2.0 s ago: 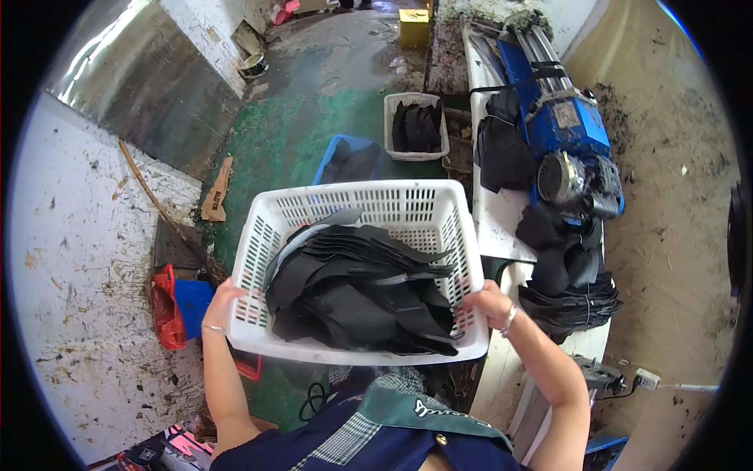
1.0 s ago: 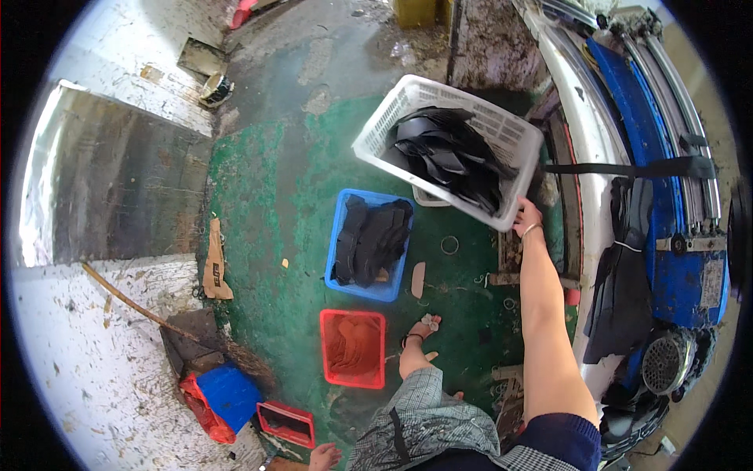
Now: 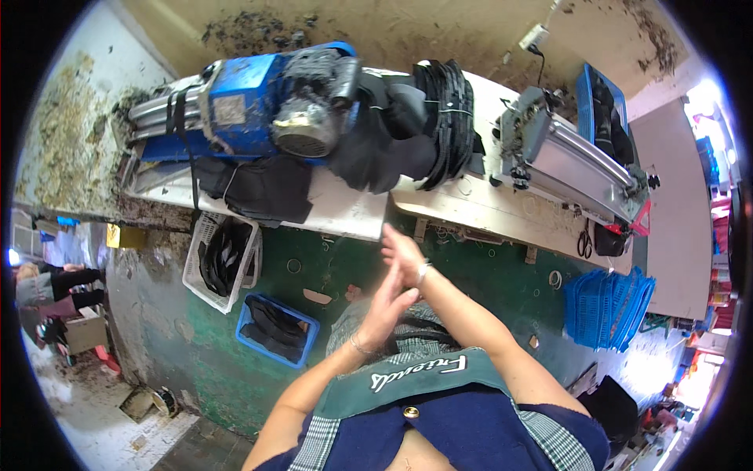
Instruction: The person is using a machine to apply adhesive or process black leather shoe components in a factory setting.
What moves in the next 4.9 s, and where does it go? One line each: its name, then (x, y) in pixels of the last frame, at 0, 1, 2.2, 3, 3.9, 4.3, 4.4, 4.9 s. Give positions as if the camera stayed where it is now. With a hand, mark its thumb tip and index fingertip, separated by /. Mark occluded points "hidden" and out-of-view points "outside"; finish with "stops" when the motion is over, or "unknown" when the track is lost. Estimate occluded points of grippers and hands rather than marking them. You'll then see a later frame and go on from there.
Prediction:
stack of black leather shoe pieces: (445, 124) (449, 148) (541, 253) (521, 241) (532, 217) (538, 213) (544, 210) (566, 213)
left hand: (413, 291)/(402, 255) (462, 113)/(428, 100) (537, 263)/(530, 245) (505, 236)/(506, 220) (512, 187)/(510, 185) (520, 187)/(508, 191) (514, 177)/(492, 157) (591, 143)/(581, 141)
right hand: (384, 226)/(382, 236) (487, 223)/(483, 220) (558, 242)/(550, 244) (554, 220)/(545, 222) (516, 237)/(510, 221) (544, 234)/(538, 221) (566, 237)/(561, 222) (597, 205)/(591, 215)

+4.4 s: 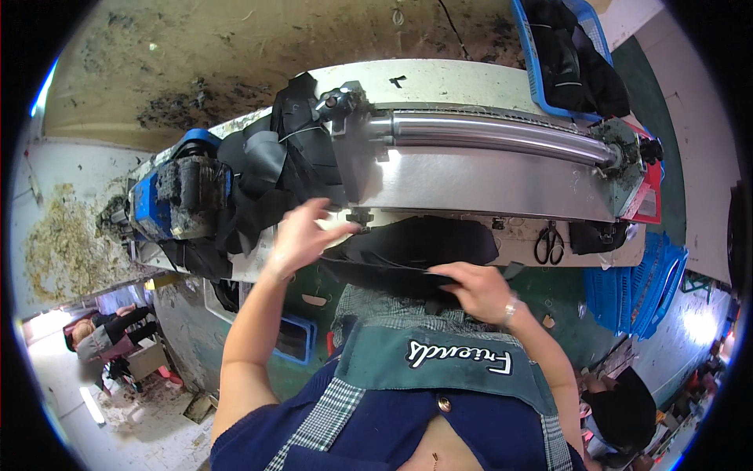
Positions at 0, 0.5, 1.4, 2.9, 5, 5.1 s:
stack of black leather shoe pieces: (414, 252) (468, 242) (490, 207) (504, 200) (396, 235) (396, 235)
left hand: (347, 227)/(325, 203) (516, 110)/(505, 108) (487, 83)/(492, 85) (483, 83)/(479, 81) (264, 193)/(267, 179) (268, 199)/(269, 182)
right hand: (448, 290)/(437, 270) (525, 225)/(524, 236) (534, 219)/(553, 233) (532, 229)/(535, 219) (289, 268)/(266, 267) (304, 280)/(274, 277)

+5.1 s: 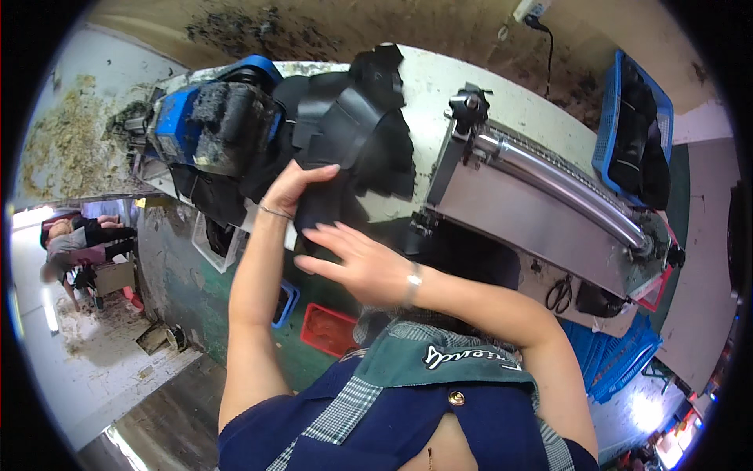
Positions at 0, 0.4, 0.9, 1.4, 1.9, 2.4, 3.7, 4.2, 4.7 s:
stack of black leather shoe pieces: (465, 253) (465, 253) (458, 264) (536, 292) (567, 293) (573, 287) (506, 321) (520, 288) (452, 265)
left hand: (332, 165)/(333, 146) (356, 173)/(343, 149) (410, 270)/(411, 251) (551, 154)/(547, 133) (541, 147)/(539, 140) (539, 136)/(540, 128) (325, 11)/(324, 0) (465, 122)/(475, 92) (542, 183)/(555, 189)
right hand: (352, 266)/(322, 255) (456, 252)/(467, 227) (460, 288)/(462, 267) (556, 282)/(553, 282) (559, 283)/(562, 292) (561, 281)/(566, 275) (502, 327)/(507, 315) (535, 285)/(549, 279) (440, 259)/(446, 247)

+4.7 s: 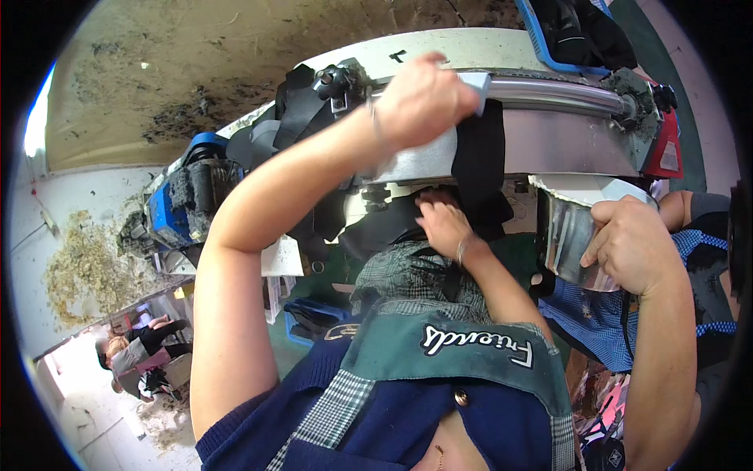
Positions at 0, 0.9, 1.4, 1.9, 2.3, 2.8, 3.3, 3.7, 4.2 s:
stack of black leather shoe pieces: (412, 226) (404, 229) (432, 242) (436, 236) (453, 220) (457, 234) (465, 242) (455, 285) (455, 250)
left hand: (450, 103)/(471, 100) (272, 197)/(239, 198) (395, 219)/(388, 213) (412, 65)/(419, 57) (436, 187)/(454, 161) (474, 63)/(452, 53) (435, 26)/(465, 21) (457, 51)/(441, 43) (226, 122)/(228, 118)
right hand: (422, 226)/(423, 212) (436, 244)/(419, 224) (478, 284)/(476, 252) (482, 278)/(486, 256) (503, 269)/(502, 246) (508, 232)/(513, 242) (518, 236)/(518, 234) (504, 311)/(504, 290) (518, 287)/(518, 266)

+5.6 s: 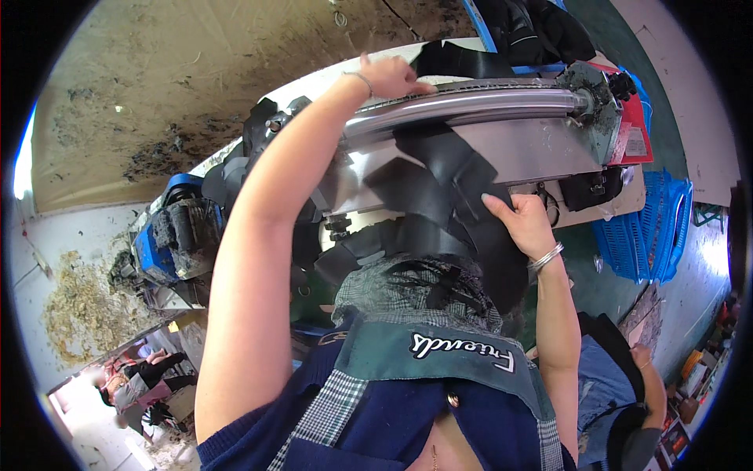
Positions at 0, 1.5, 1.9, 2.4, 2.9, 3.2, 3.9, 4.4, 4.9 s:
stack of black leather shoe pieces: (453, 218) (361, 253) (372, 259) (447, 234) (476, 243) (491, 268) (268, 208) (268, 208) (281, 212)
left hand: (428, 93)/(407, 87) (298, 61)/(305, 53) (227, 216)/(221, 213) (362, 89)/(358, 73) (376, 65)/(388, 66) (396, 76)/(397, 64) (411, 207)/(413, 204) (305, 353)/(285, 339) (243, 182)/(232, 179)
right hand: (490, 214)/(499, 221) (392, 252)/(393, 224) (397, 253)/(386, 246) (499, 243)/(500, 244) (501, 241)/(499, 238) (513, 262)/(514, 242) (444, 204)/(421, 195) (334, 260)/(321, 219) (320, 194)/(345, 196)

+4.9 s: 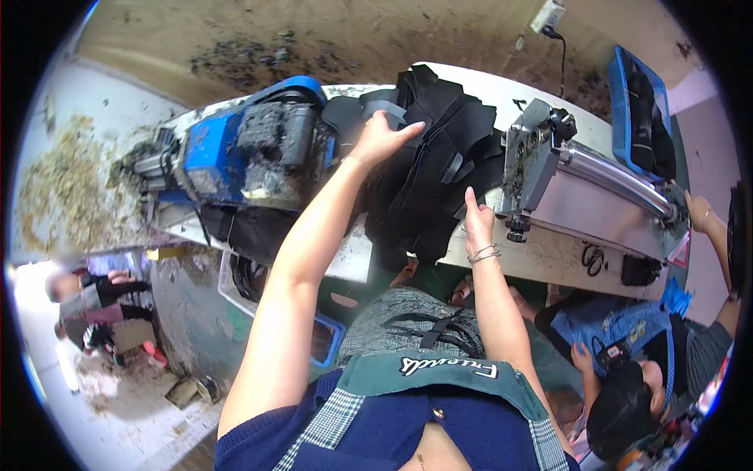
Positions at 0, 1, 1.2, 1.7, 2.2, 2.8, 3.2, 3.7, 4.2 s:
stack of black leather shoe pieces: (426, 183) (442, 179) (444, 176) (423, 172) (413, 167) (391, 148) (422, 167) (408, 178) (406, 189)
left hand: (424, 127)/(389, 116) (435, 172)/(420, 151) (420, 174)/(397, 150) (412, 186)/(404, 178) (394, 192)/(397, 182) (364, 207)/(375, 184) (371, 192)/(373, 175) (386, 206)/(394, 186) (379, 228)/(397, 205)
right hand: (469, 187)/(477, 200) (466, 198)/(467, 196) (457, 200)/(460, 196) (483, 188)/(491, 185) (417, 206)/(446, 182) (403, 218)/(432, 175) (447, 190)/(445, 177) (412, 207)/(436, 170) (440, 201)/(425, 195)

